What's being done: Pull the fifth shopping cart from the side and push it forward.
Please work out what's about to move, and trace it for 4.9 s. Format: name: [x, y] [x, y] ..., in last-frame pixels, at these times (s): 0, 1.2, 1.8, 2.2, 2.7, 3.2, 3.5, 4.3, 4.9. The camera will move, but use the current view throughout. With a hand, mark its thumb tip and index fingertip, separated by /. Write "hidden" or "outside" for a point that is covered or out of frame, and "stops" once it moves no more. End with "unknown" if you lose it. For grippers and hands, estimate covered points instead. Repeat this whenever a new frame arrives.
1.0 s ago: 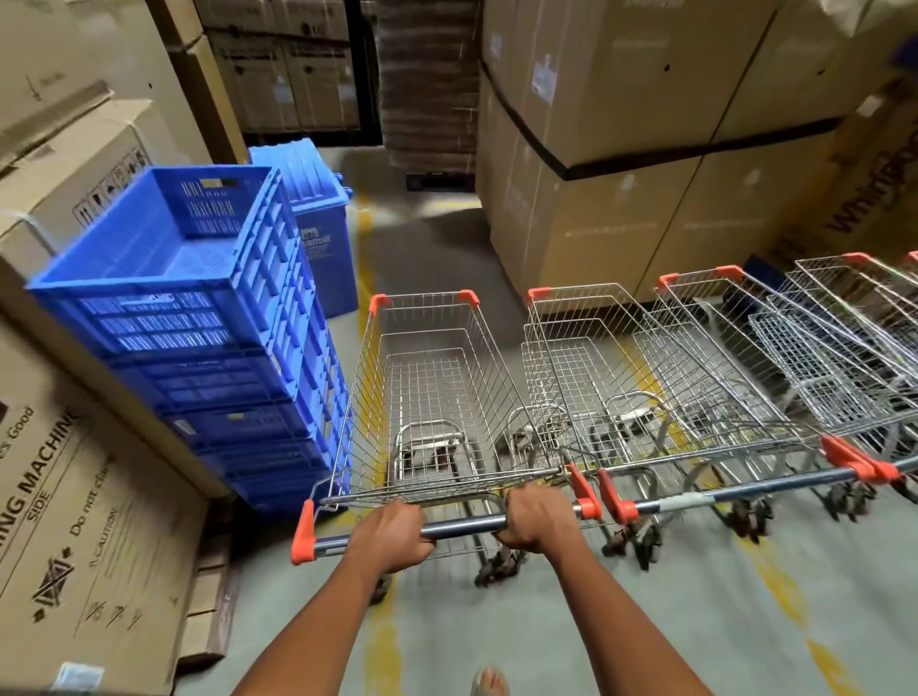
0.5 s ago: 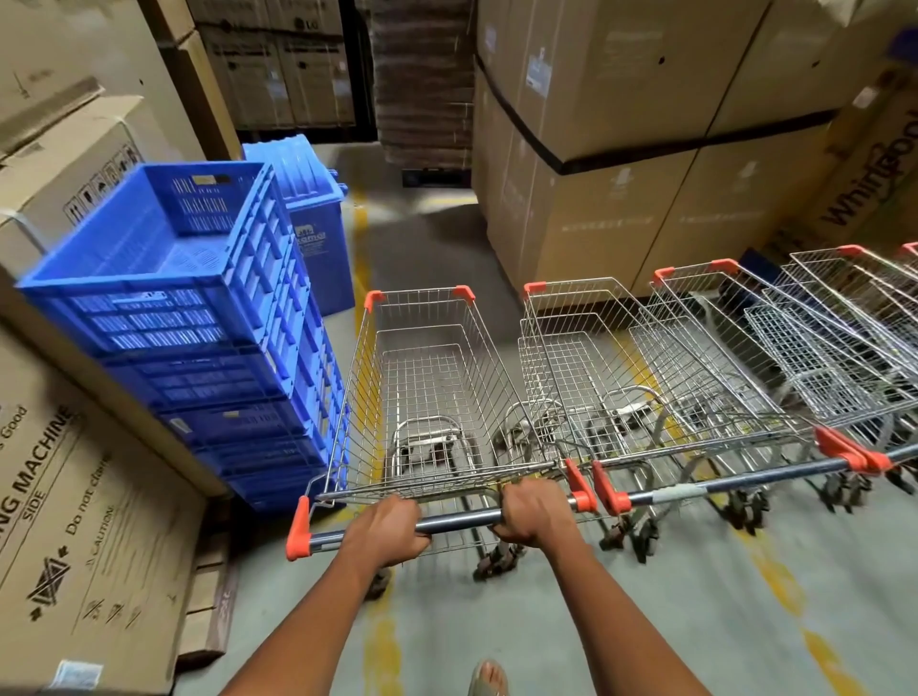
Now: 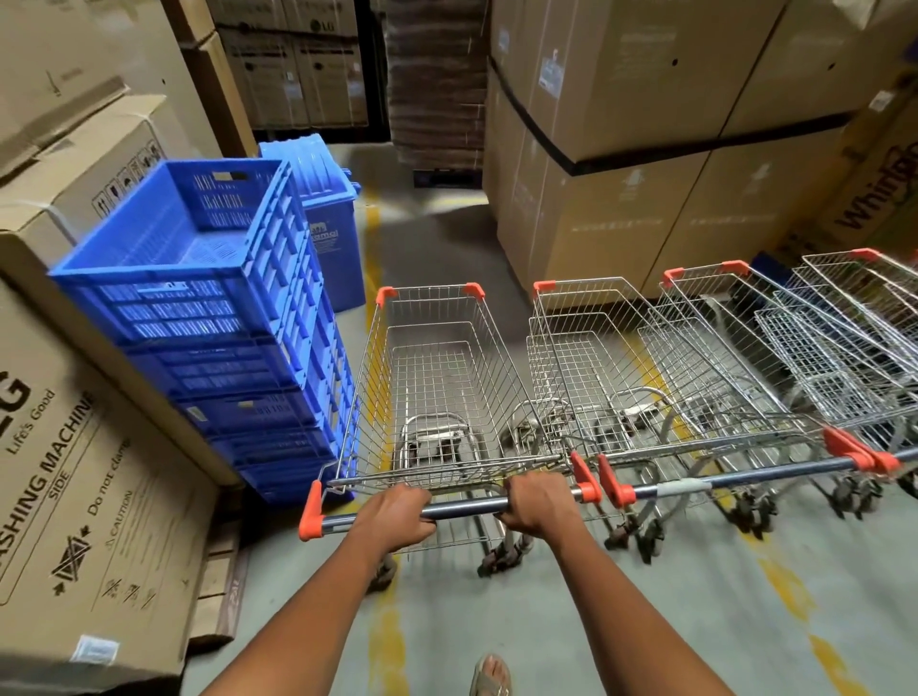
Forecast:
wire shopping cart with orange corners: [435, 412] [396, 393] stops
wire shopping cart with orange corners: [624, 390] [633, 397] [617, 401] [596, 386] [580, 388] [548, 383] stops
left hand: [426, 524]/[418, 522] [683, 496]/[654, 478] [678, 490]/[635, 500] [685, 497]/[676, 487] [756, 476]/[720, 474] outside outside/[911, 438] outside outside
right hand: [498, 509]/[523, 505] [740, 530]/[733, 467] [831, 464]/[818, 443] [834, 460]/[817, 438] [836, 459]/[827, 433] outside outside outside outside

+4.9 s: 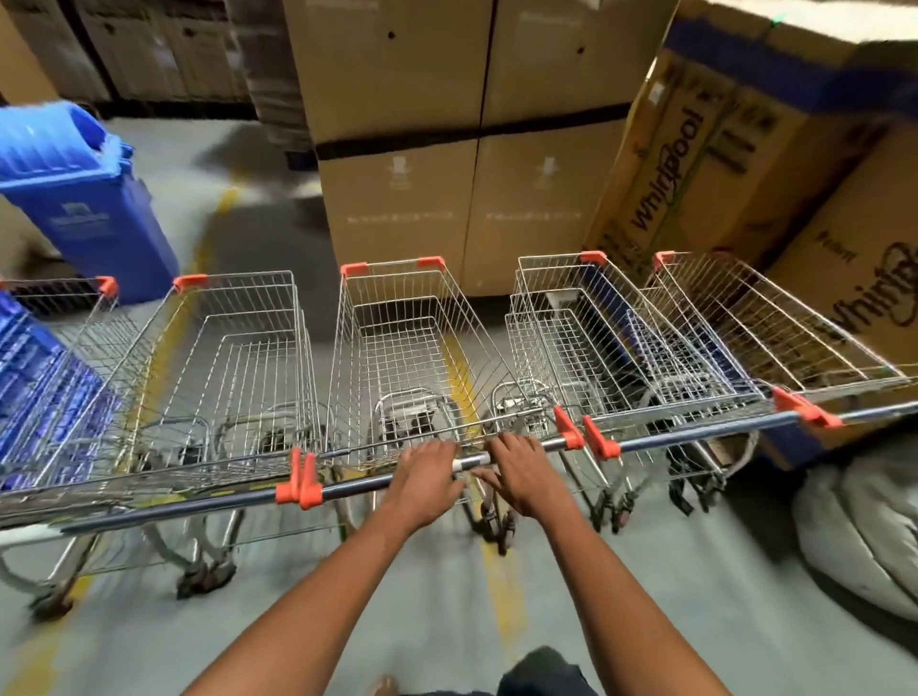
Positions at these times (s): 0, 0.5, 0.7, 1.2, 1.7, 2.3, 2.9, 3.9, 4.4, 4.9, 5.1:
wire shopping cart with orange corners: [419, 380] [392, 379] stops
wire shopping cart with orange corners: [610, 359] [594, 363] [586, 364] [582, 358] [582, 357] [591, 359] stops
wire shopping cart with orange corners: [760, 344] [760, 344] [760, 344] [760, 344] [760, 344] [760, 344] [748, 348] [724, 356] [711, 344] [714, 344] [705, 345]
left hand: [471, 479]/[457, 450] [627, 456]/[614, 418] [666, 451]/[633, 436] [678, 436]/[635, 431] [681, 434]/[625, 433] [759, 491]/[730, 447] [876, 435]/[855, 399] [904, 435]/[850, 431] [886, 430]/[852, 419] [854, 424]/[857, 416] [885, 418]/[840, 391]
right hand: [473, 466]/[491, 455] [630, 437]/[628, 421] [709, 433]/[706, 433] [723, 415]/[704, 409] [719, 417]/[706, 410] [821, 468]/[828, 427] [909, 430]/[900, 404] outside/[917, 417] [901, 403]/[902, 396] [899, 402]/[902, 402] [893, 403]/[905, 403]

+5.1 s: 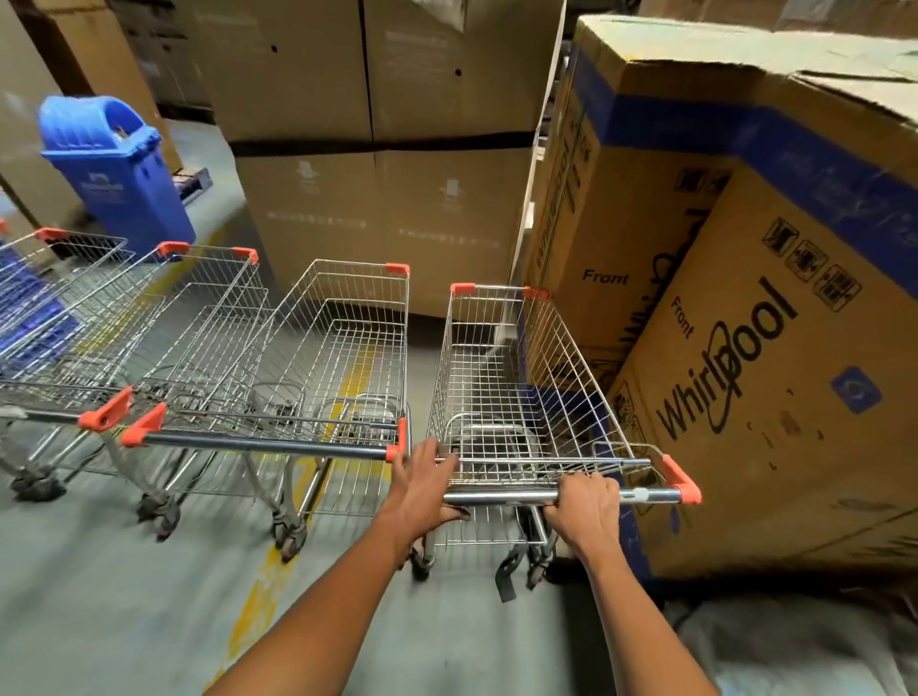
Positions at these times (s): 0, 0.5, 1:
left hand: [472, 512]/[451, 465] [441, 516]/[420, 442] [443, 507]/[422, 436]

